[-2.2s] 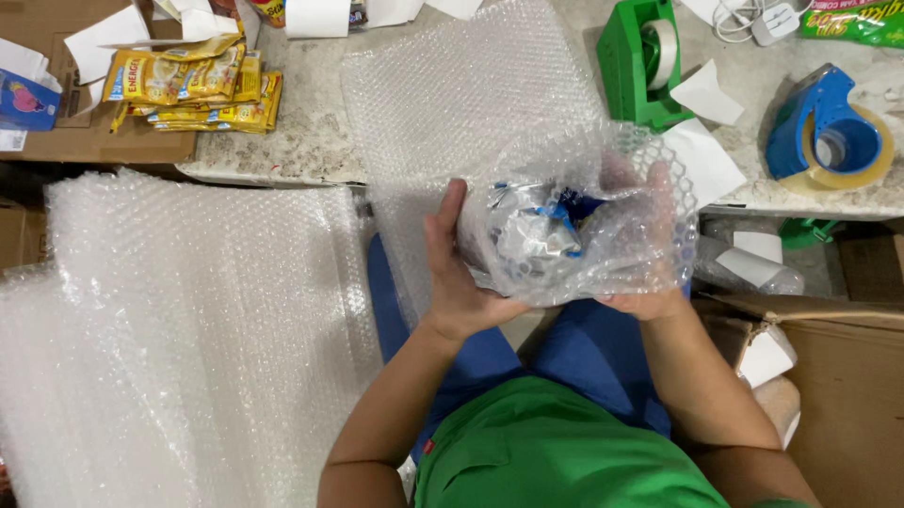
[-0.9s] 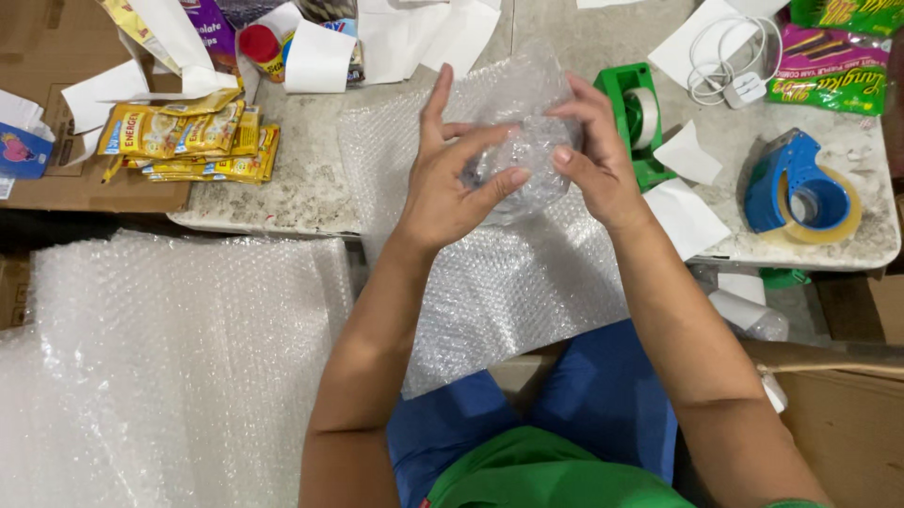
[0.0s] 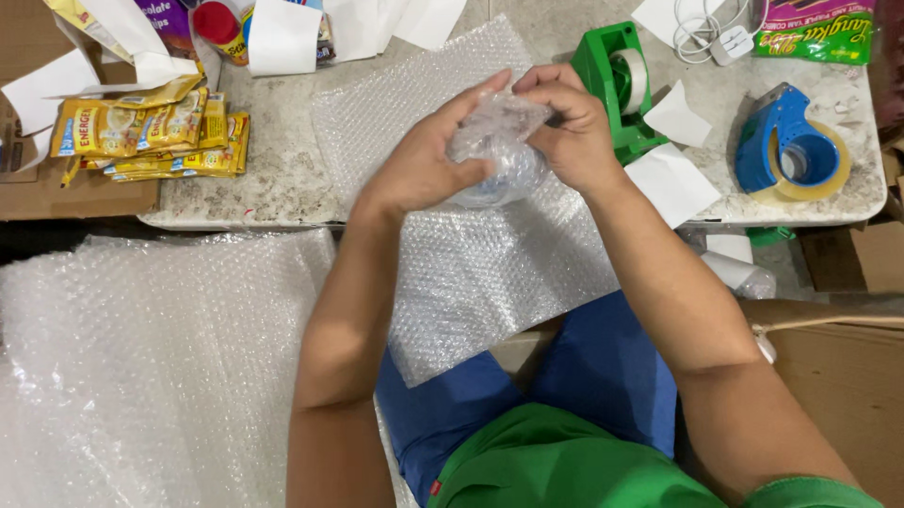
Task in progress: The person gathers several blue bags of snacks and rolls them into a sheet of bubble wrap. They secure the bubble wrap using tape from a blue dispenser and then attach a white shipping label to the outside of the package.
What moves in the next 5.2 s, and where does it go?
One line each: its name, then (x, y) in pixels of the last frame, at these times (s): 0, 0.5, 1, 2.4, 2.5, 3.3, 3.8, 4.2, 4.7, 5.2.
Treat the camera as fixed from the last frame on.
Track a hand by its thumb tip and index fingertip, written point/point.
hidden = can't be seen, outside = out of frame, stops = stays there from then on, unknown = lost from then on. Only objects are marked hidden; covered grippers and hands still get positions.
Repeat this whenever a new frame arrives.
bubble-wrapped bundle of blue snack bags: (497, 152) (499, 149) (487, 129) (498, 153) (509, 164) (476, 143) (430, 188) (512, 202) (542, 200) (510, 274)
blue tape dispenser: (788, 148) (788, 148) (789, 134) (614, 237) (654, 236) (622, 155) hidden hidden hidden (538, 153)
left hand: (494, 172)/(507, 93) (486, 132)/(505, 108) (493, 149)/(464, 83) (483, 180)/(498, 119) (498, 201)/(486, 107) (457, 148)/(374, 63) (341, 282)/(315, 230) (357, 300)/(401, 238) (453, 344)/(428, 238) (520, 351)/(431, 254)
right hand: (517, 131)/(516, 103) (519, 119)/(516, 105) (775, 139)/(823, 114) (618, 262)/(575, 226) (648, 266)/(629, 205) (592, 224)/(574, 217) (572, 177)/(541, 151) (661, 144)/(597, 116) (589, 276)/(566, 193) (573, 331)/(587, 220)

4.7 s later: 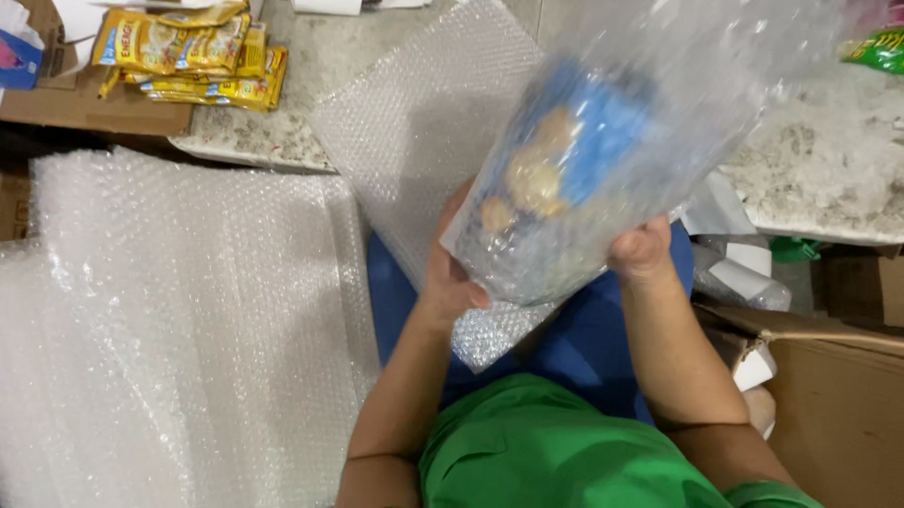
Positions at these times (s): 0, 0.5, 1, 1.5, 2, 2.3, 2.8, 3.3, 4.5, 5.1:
bubble-wrapped bundle of blue snack bags: (586, 162) (544, 235) (514, 255) (509, 125) (509, 134) (515, 135) (525, 127) (506, 123) (533, 138) (468, 166)
blue tape dispenser: hidden (591, 111) (591, 111) (591, 111) (591, 111) (591, 111) (605, 72) (581, 70) (664, 177) (626, 102)
left hand: (478, 294)/(462, 190) (541, 312)/(466, 204) (516, 284)/(471, 206) (517, 124)/(492, 17) (476, 93)/(513, 50) (524, 130)/(518, 79) (521, 126)/(529, 101) (524, 120)/(481, 85) (536, 145)/(416, 59) (455, 176)/(416, 123)
right hand: (622, 244)/(608, 161) (599, 296)/(629, 188) (555, 268)/(552, 217) (536, 119)/(525, 56) (517, 112)/(522, 81) (552, 98)/(557, 75) (617, 61)/(626, 38) (564, 73)/(586, 19) (659, 212)/(657, 137) (600, 153)/(576, 131)

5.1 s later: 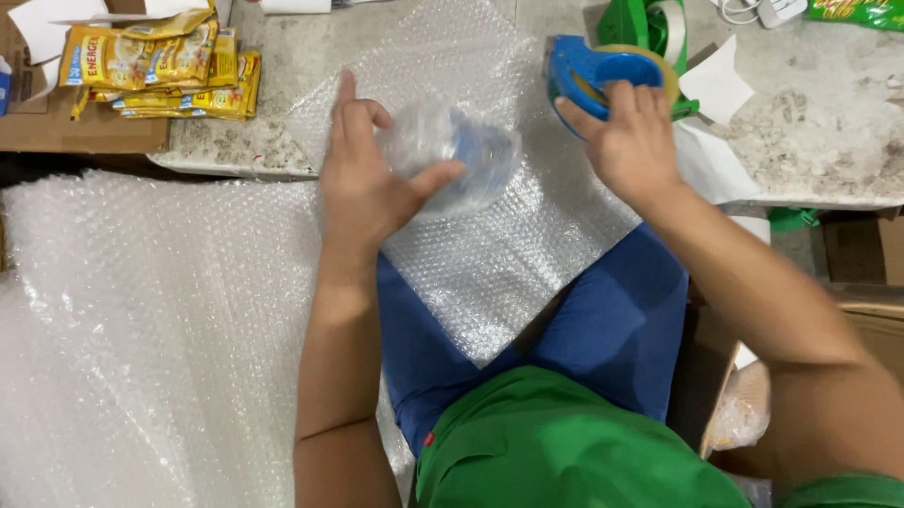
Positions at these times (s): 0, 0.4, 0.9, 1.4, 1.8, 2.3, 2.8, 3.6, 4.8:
bubble-wrapped bundle of blue snack bags: (449, 158) (449, 148) (470, 178) (474, 159) (465, 176) stops
blue tape dispenser: (607, 82) (587, 110) stops
white paper sheet: (713, 167) (713, 167) (704, 137) (725, 202) (640, 260) (778, 130) (776, 134) (770, 143) (770, 143)
white printed label slip: (716, 82) (716, 82) (716, 82) (716, 82) (716, 82) (716, 82) (717, 163) (547, 209) (495, 195)
left hand: (435, 171)/(390, 119) (341, 141)/(351, 131) (481, 140)/(456, 117) (478, 146)/(463, 117) (594, 222)/(567, 189) (571, 259)/(548, 217) (581, 237)/(566, 193) (511, 244)/(515, 193) (476, 238)/(481, 225)
right hand: (584, 137)/(557, 115) (518, 175)/(531, 125) (665, 150)/(683, 135) (716, 214)/(754, 145) (641, 266)/(649, 191) (743, 143)/(807, 90) (794, 126)/(823, 42) (580, 221)/(577, 171) (536, 219)/(518, 214)

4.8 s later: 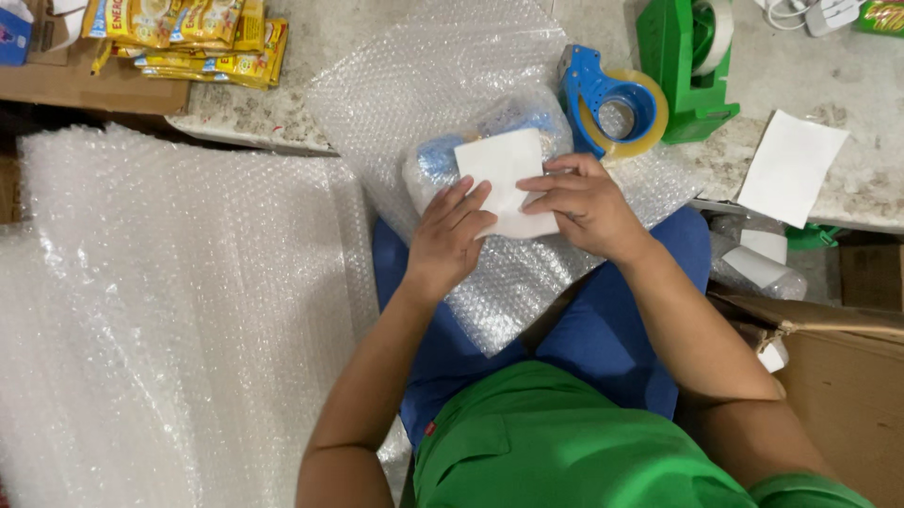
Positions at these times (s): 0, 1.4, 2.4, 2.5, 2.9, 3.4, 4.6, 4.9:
bubble-wrapped bundle of blue snack bags: (483, 162) (494, 162) (499, 166) (500, 167) (500, 163) stops
white paper sheet: (792, 168) (792, 168) (792, 168) (792, 168) (792, 168) (792, 168) (792, 168) (815, 141)
white printed label slip: (506, 183) (499, 163) (500, 165) (503, 169) (499, 166) (502, 166) (501, 168) (515, 159)
left hand: (484, 226)/(490, 213) (500, 201)/(486, 160) (505, 205)/(490, 163) (506, 205)/(490, 163) (500, 205)/(474, 150) (503, 207)/(473, 149) (511, 203)/(451, 137) (556, 216)/(511, 161)
right hand: (546, 211)/(529, 205) (716, 97)/(717, 100) (517, 195)/(543, 212) (537, 205)/(567, 218) (723, 89)/(728, 94) (735, 129)/(742, 129) (799, 151)/(877, 147) (782, 193)/(822, 186)

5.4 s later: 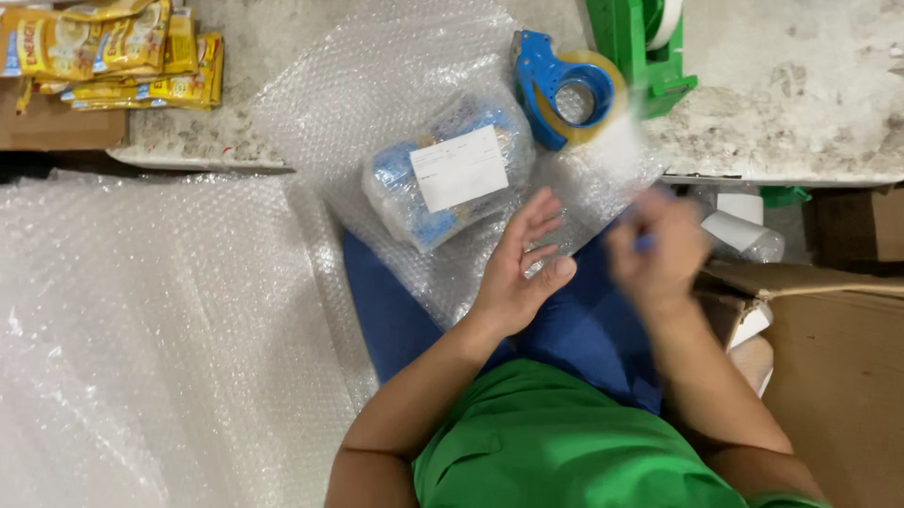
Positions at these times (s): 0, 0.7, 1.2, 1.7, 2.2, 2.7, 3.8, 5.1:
bubble-wrapped bundle of blue snack bags: (446, 169) (439, 173) (447, 183) (447, 186) (448, 183) (447, 186) (441, 187) (443, 158)
white paper sheet: (607, 152) (442, 170) (454, 190) (459, 194) (463, 189) (468, 188) (415, 191) (431, 151)
left hand: (565, 256)/(549, 212) (466, 218)/(472, 186) (478, 186)/(456, 128) (476, 195)/(447, 135) (475, 194)/(448, 131) (476, 198)/(448, 133) (485, 220)/(410, 146) (464, 229)/(449, 186)
right hand: (629, 224)/(639, 201) (510, 209)/(516, 173) (473, 261)/(464, 226) (686, 71)/(691, 79) (699, 94)/(703, 101) (689, 111)/(695, 111) (470, 158)/(480, 119) (676, 130)/(677, 133)

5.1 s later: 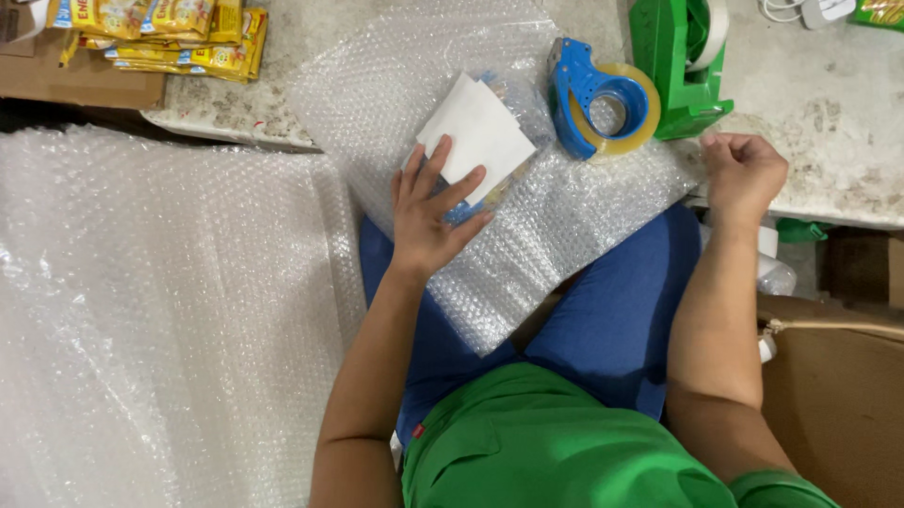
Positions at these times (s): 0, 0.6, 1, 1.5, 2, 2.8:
bubble-wrapped bundle of blue snack bags: (477, 148) (477, 151) (465, 144) (849, 253) hidden hidden
blue tape dispenser: (602, 103) (602, 103) (602, 103) (602, 103) (602, 103) (849, 176)
white paper sheet: (476, 137) (474, 139) (458, 133) (830, 213) hidden hidden
left hand: (491, 221)/(481, 176) (489, 223)/(483, 191) (483, 217)/(460, 171) (762, 311)/(744, 235) (584, 212)/(572, 178) (517, 157)/(501, 99)
right hand: (711, 142)/(712, 144) (505, 178)/(526, 192) (503, 228)/(526, 216) (726, 302)/(895, 309) (756, 243)/(807, 234) (812, 223)/(834, 212)

